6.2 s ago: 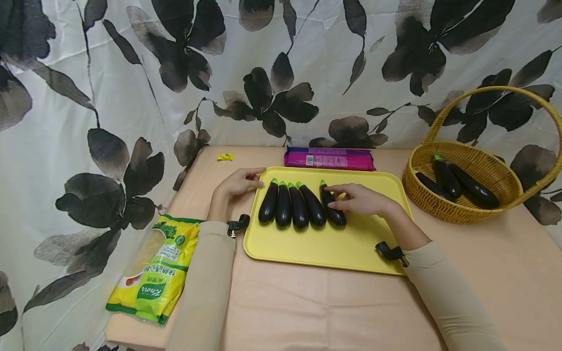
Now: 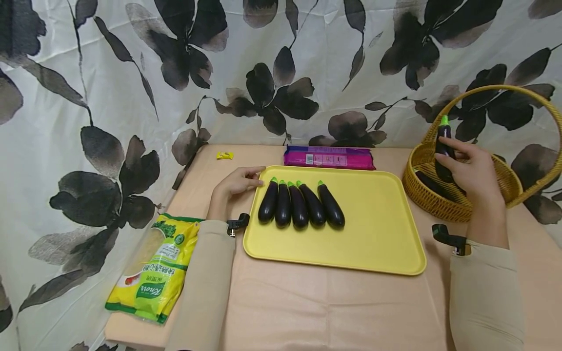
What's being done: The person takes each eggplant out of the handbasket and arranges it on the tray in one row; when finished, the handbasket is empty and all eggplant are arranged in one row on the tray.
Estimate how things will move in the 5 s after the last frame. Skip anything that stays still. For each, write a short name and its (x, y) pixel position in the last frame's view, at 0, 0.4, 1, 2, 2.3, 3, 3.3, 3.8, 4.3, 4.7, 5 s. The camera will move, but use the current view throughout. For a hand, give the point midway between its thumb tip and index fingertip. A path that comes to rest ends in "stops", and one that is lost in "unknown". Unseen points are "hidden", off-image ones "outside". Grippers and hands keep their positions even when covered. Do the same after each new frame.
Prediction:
dark purple eggplant: (444, 152) (423, 151) (397, 154) (372, 169) (368, 173) (357, 191) (356, 197) (355, 201) (354, 202) stops
right hand: (440, 143) (419, 144) (395, 147) (367, 165) (362, 170) (350, 187) (347, 195) (345, 199) (345, 201) stops

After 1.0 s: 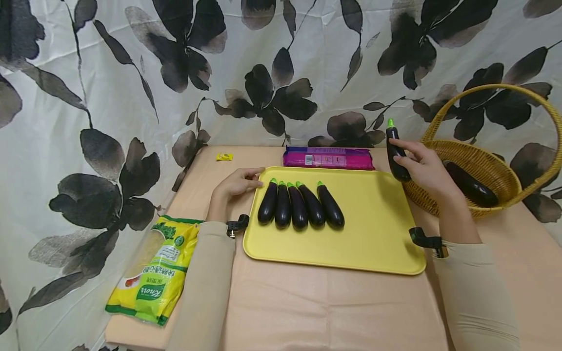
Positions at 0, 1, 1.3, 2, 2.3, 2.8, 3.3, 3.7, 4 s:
dark purple eggplant: (396, 153) (371, 169) (367, 173) (357, 191) (355, 197) (354, 201) (353, 202) stops
right hand: (393, 146) (366, 165) (361, 169) (349, 187) (347, 195) (345, 199) (344, 201) stops

